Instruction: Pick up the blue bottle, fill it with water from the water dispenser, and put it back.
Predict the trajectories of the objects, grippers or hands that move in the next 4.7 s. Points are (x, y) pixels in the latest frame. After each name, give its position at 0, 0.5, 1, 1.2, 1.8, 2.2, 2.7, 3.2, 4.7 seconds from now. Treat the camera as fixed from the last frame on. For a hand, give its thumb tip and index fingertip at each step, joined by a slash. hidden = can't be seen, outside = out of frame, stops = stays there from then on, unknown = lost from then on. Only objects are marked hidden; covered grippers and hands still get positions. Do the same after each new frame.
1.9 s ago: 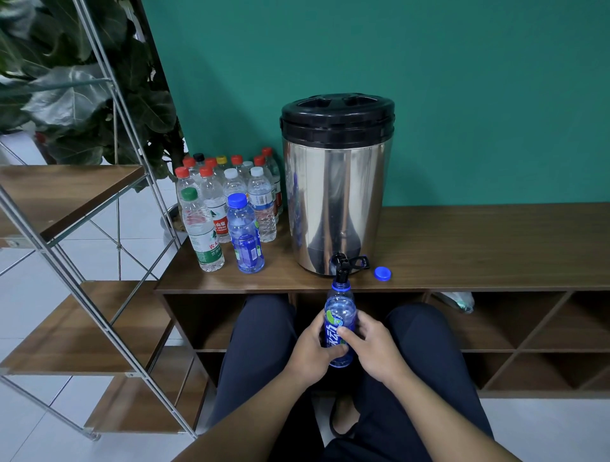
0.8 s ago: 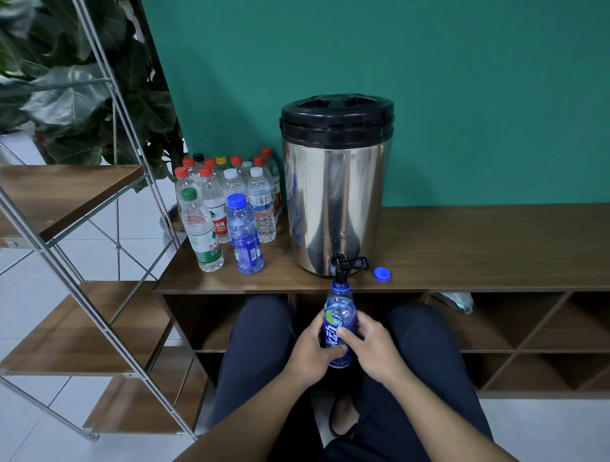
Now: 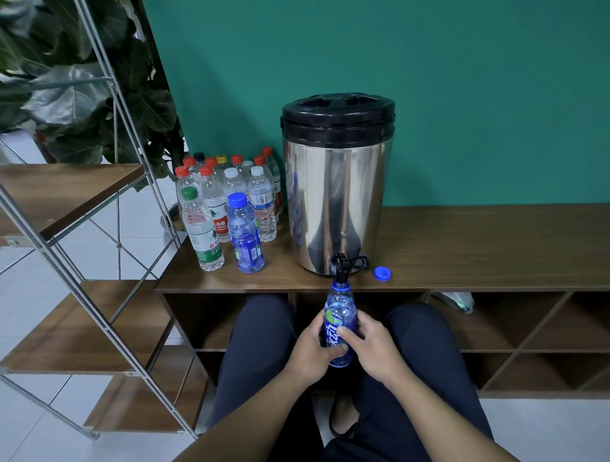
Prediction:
left hand: (343, 350)/(341, 312) (344, 349)/(339, 310) (350, 345)/(339, 310) (350, 340)/(339, 315) (348, 336)/(338, 310) (341, 337)/(336, 311) (339, 337)/(336, 306) (344, 338)/(337, 305) (353, 338)/(339, 307)
right hand: (340, 329)/(337, 316) (339, 329)/(337, 315) (338, 331)/(337, 317) (337, 331)/(337, 316) (339, 328)/(338, 311) (338, 327)/(336, 309) (337, 327)/(335, 310) (339, 329)/(336, 311) (357, 253)/(352, 260)

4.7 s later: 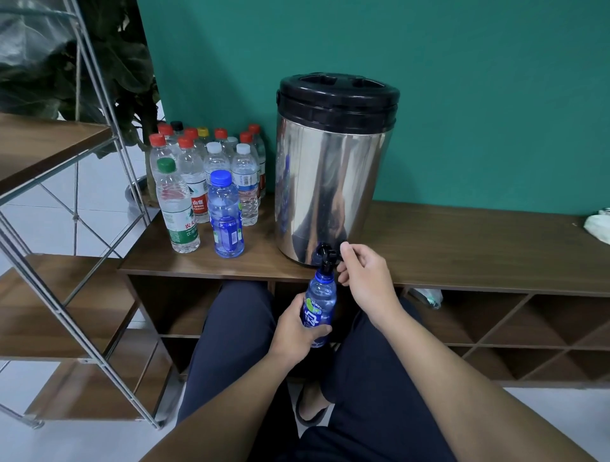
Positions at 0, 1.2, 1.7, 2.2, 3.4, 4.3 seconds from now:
blue bottle cap: hidden hidden hidden hidden (346, 281) (328, 284)
black dispenser tap lever: (343, 255) (344, 252) (344, 249) (333, 242) stops
left hand: (332, 330)/(319, 299) (331, 330)/(318, 300) (331, 330)/(318, 300) (331, 330)/(318, 299) (331, 346)/(323, 315) (319, 348)/(315, 308)
right hand: (345, 245)/(339, 252) (340, 250)/(334, 253) (341, 246)/(334, 249) (328, 246)/(337, 259) (346, 284)/(346, 281) (325, 290)/(339, 285)

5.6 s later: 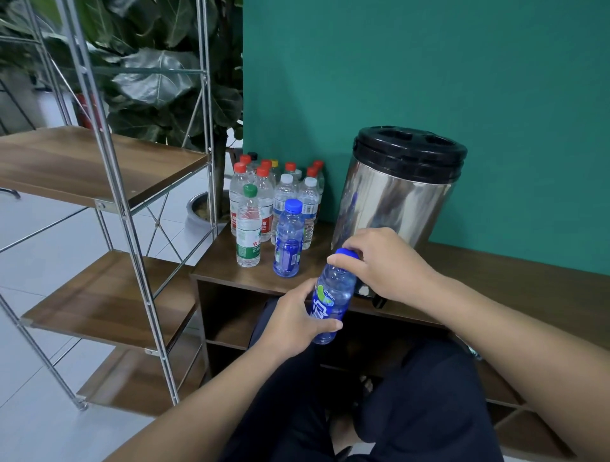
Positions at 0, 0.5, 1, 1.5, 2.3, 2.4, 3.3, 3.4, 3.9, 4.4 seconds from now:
blue plastic bottle: (332, 296) (321, 289) (317, 279) (319, 270) (317, 248) (316, 248) (315, 250) (315, 249) (318, 247) (310, 235)
blue bottle cap: (346, 255) (330, 247) (326, 238) (327, 229) (323, 218) (323, 218) (322, 218) (322, 216) (323, 215) (315, 213)
blue plastic bottle: (290, 239) (290, 239) (290, 239) (290, 239) (290, 239) (290, 239) (289, 237) (288, 239) (285, 243) (279, 247)
left hand: (344, 323)/(332, 284) (324, 319)/(327, 283) (320, 312)/(322, 279) (326, 301)/(322, 272) (328, 282)/(316, 257) (322, 284)/(317, 258) (299, 254)/(289, 233) (298, 256)/(289, 234) (299, 260)/(283, 237) (286, 262)/(274, 246)
right hand: (330, 257)/(354, 267) (334, 258)/(317, 246) (321, 254)/(326, 249) (331, 242)/(316, 231) (310, 242)/(321, 219) (306, 249)/(324, 215) (301, 263)/(322, 238) (302, 261)/(322, 237) (305, 271)/(316, 248) (300, 272)/(315, 251)

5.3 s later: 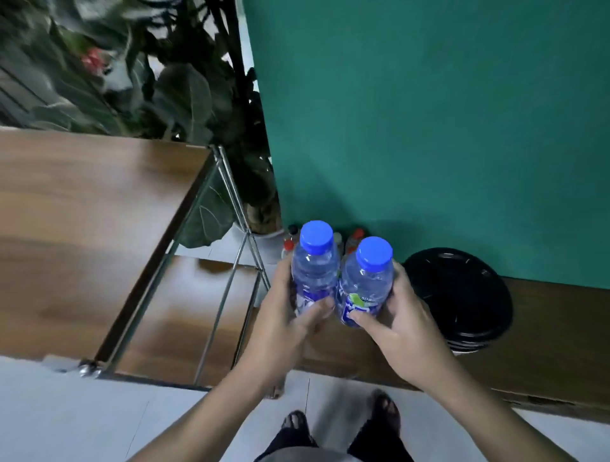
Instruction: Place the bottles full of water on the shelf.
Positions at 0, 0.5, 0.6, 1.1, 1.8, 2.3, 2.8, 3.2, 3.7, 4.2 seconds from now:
blue plastic bottle: (364, 285) (389, 208) (386, 163) outside outside outside outside stops
blue bottle cap: (374, 253) (412, 100) outside outside outside outside outside stops
blue plastic bottle: (315, 271) (294, 203) (265, 162) outside outside outside outside stops
left hand: (324, 301)/(307, 259) (322, 253)/(271, 159) (305, 225)/(238, 106) outside outside outside outside (69, 282)/(96, 304) (316, 307)/(315, 291) (313, 314)/(308, 299)
right hand: (353, 312)/(371, 256) (377, 264)/(379, 169) (375, 233)/(371, 133) outside outside outside outside (189, 288)/(174, 307) (351, 298)/(365, 282) (346, 281)/(356, 271)

